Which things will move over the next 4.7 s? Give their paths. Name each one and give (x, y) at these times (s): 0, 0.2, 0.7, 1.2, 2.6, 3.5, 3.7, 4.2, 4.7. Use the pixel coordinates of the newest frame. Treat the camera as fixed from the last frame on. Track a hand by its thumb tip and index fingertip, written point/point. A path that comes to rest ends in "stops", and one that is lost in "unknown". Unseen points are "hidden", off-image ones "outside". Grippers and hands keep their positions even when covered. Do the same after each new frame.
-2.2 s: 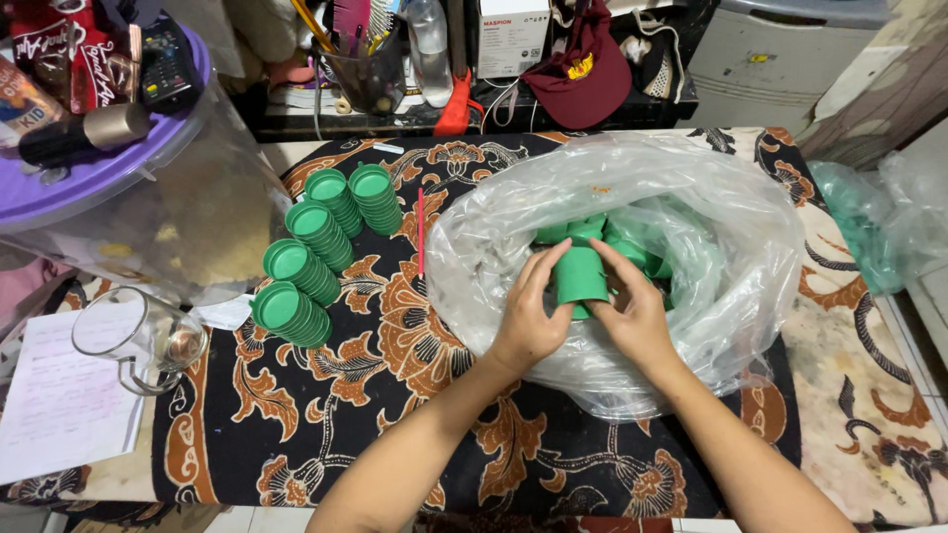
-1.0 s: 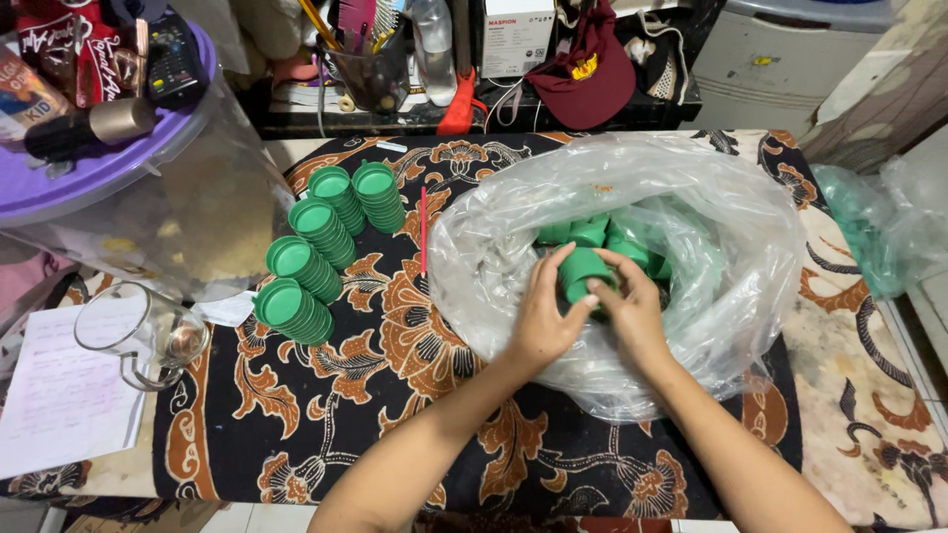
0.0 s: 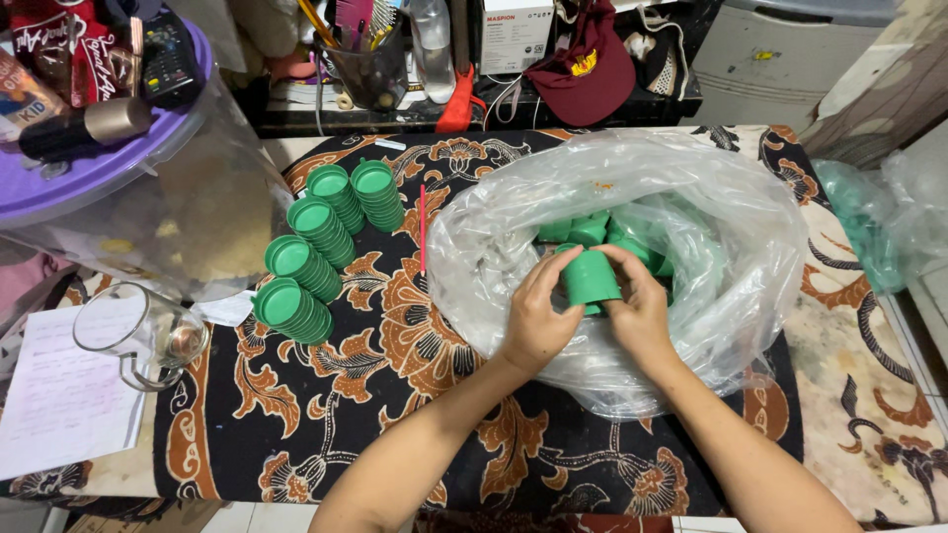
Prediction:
stack of green plastic caps: (590, 278) (585, 274) (583, 271) (595, 292) (570, 273) (581, 292) (582, 292) (580, 293) (567, 285)
green plastic cap: hidden hidden hidden hidden (622, 255) (602, 265) (602, 265) (597, 266) hidden
left hand: (578, 298)/(576, 246) (574, 293)/(571, 248) (573, 289)/(573, 248) (601, 318)/(594, 262) (550, 260)/(572, 247) (565, 275)/(582, 256) (561, 273)/(583, 257) (560, 273)/(583, 260) (569, 276)/(583, 269)
right hand: (598, 291)/(597, 249) (590, 290)/(592, 252) (588, 281)/(589, 256) (584, 296)/(577, 279) (636, 266)/(639, 267) (623, 274)/(621, 276) (623, 273)/(621, 274) (614, 285)/(611, 282) (581, 310)/(578, 301)

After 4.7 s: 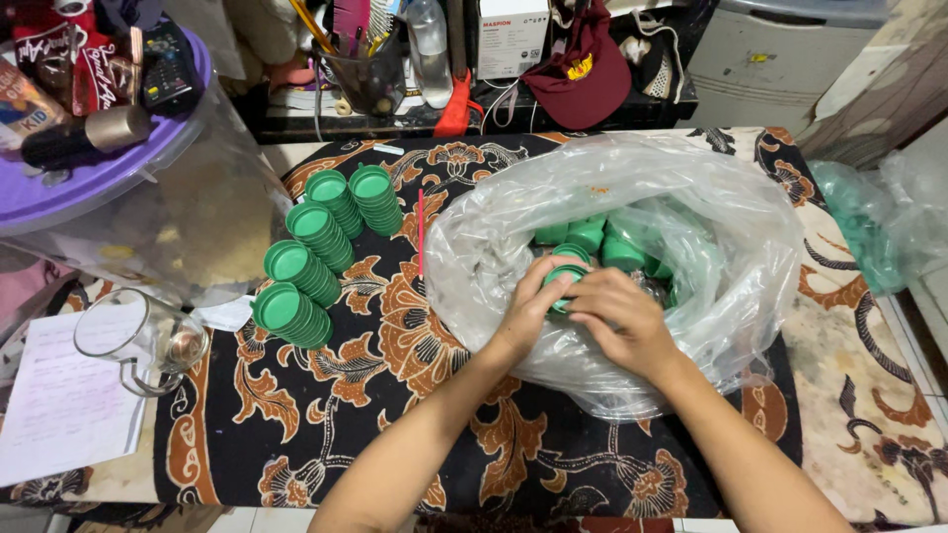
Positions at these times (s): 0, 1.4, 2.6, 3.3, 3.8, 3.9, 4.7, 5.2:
stack of green plastic caps: (563, 289) (579, 280) (579, 279) (588, 290) (547, 268) (545, 266) (560, 277) (571, 289)
green plastic cap: hidden hidden hidden hidden (619, 254) (619, 254) (614, 247) (584, 271)
left hand: (566, 279)/(579, 273) (574, 306)/(567, 238) (561, 302)/(566, 244) (608, 321)/(576, 259) (575, 280)/(538, 241) (572, 279)/(536, 242) (581, 299)/(553, 242) (585, 315)/(575, 254)
right hand: (577, 313)/(574, 304) (583, 297)/(594, 248) (592, 295)/(613, 232) (625, 259)/(604, 245) (645, 251)/(631, 248) (643, 255)/(635, 249) (620, 270)/(620, 262) (597, 292)/(601, 287)

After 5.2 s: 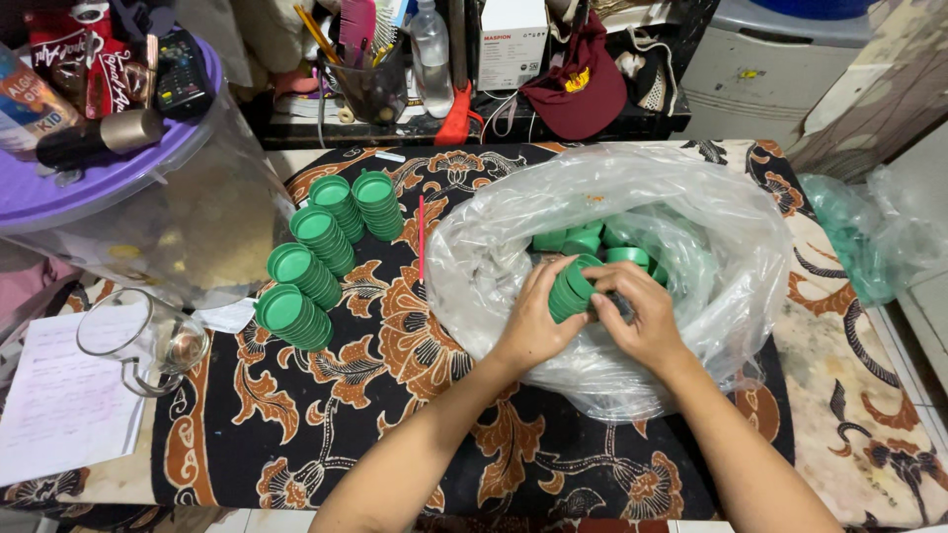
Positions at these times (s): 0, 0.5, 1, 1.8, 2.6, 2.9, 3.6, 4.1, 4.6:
stack of green plastic caps: (570, 292) (566, 290) (571, 290) (585, 280) (584, 285) (583, 283) (592, 299) (574, 297) (583, 315)
left hand: (584, 317)/(574, 257) (582, 310)/(575, 255) (565, 288)/(576, 272) (569, 313)/(568, 244) (570, 308)/(577, 255) (566, 298)/(577, 254) (609, 333)/(596, 259) (593, 313)/(575, 258) (603, 331)/(597, 272)
right hand: (596, 295)/(599, 289) (588, 302)/(586, 297) (606, 284)/(604, 261) (580, 309)/(592, 249) (584, 300)/(588, 259) (586, 296)/(590, 258) (602, 278)/(597, 262) (593, 295)/(591, 299) (630, 271)/(618, 285)

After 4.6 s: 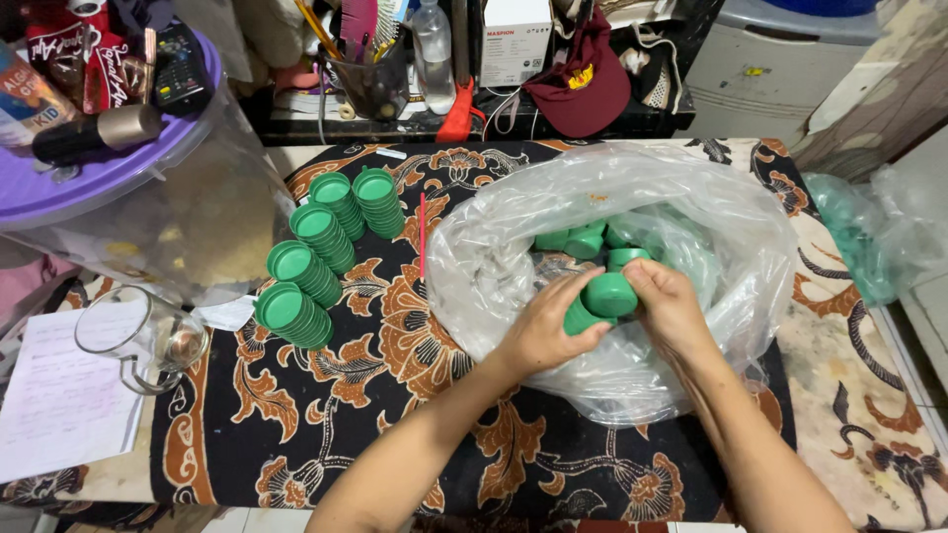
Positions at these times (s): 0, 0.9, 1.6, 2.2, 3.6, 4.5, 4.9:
stack of green plastic caps: (584, 314) (566, 316) (578, 306) (606, 303) (574, 285) (573, 292) (568, 297)
green plastic cap: (610, 295) (590, 279) (663, 273) (824, 313) (817, 315) stops
green plastic cap: hidden hidden hidden hidden (624, 249) (587, 274) hidden
left hand: (604, 330)/(598, 270) (582, 300)/(580, 281) (603, 314)/(586, 260) (629, 336)/(611, 261) (589, 308)/(571, 252) (584, 308)/(571, 248) (585, 309)/(570, 260)
right hand: (631, 270)/(619, 284) (612, 289)/(603, 265) (684, 292)/(693, 254) (839, 320)/(834, 293) (657, 250)/(644, 249) (600, 291)/(599, 274) (596, 296)/(585, 275)

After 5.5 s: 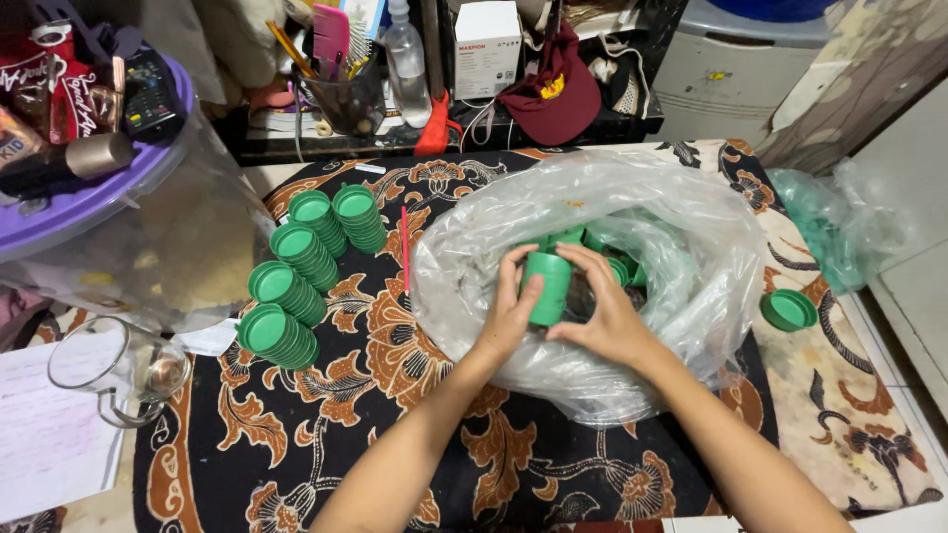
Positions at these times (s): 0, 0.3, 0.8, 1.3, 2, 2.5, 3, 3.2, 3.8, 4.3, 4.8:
stack of green plastic caps: (545, 289) (559, 285) (568, 291) (562, 280) (563, 279) (561, 288) (564, 281) (561, 280) (558, 292) stops
left hand: (538, 278)/(532, 248) (569, 328)/(544, 236) (574, 338)/(559, 253) (571, 328)/(549, 241) (563, 329)/(553, 238) (564, 331)/(557, 250) (568, 326)/(552, 239) (566, 329)/(551, 240) (567, 325)/(562, 267) (566, 322)/(559, 268) (561, 324)/(552, 270)
right hand: (547, 337)/(561, 252) (552, 327)/(578, 242) (556, 334)/(580, 259) (560, 327)/(584, 237) (568, 320)/(598, 232) (562, 330)/(579, 253) (568, 329)/(590, 235) (571, 317)/(593, 235) (594, 295)/(591, 292) (587, 296)/(582, 292) (570, 302)/(572, 288)

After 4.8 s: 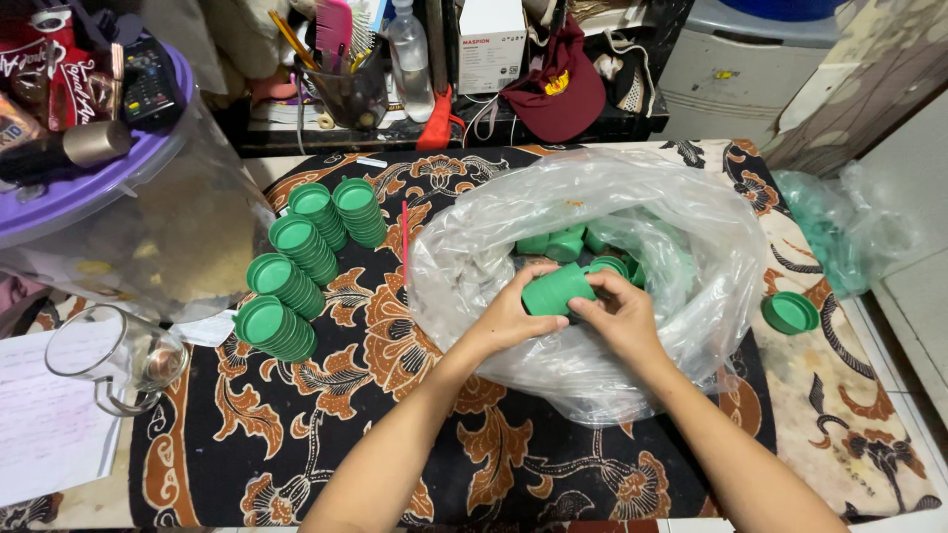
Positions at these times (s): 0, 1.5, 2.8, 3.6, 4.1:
stack of green plastic caps: (557, 292) (553, 294) (562, 307) (545, 307) (544, 310)
green plastic cap: hidden (580, 265) (575, 308) hidden hidden
left hand: (564, 325)/(555, 270) (550, 310)/(558, 266) (557, 333)/(563, 274) (538, 335)/(529, 271) (527, 335)/(531, 278)
right hand: (574, 302)/(576, 288) (600, 283)/(593, 271) (595, 299)/(585, 255) (548, 336)/(564, 270) (547, 330)/(570, 268)

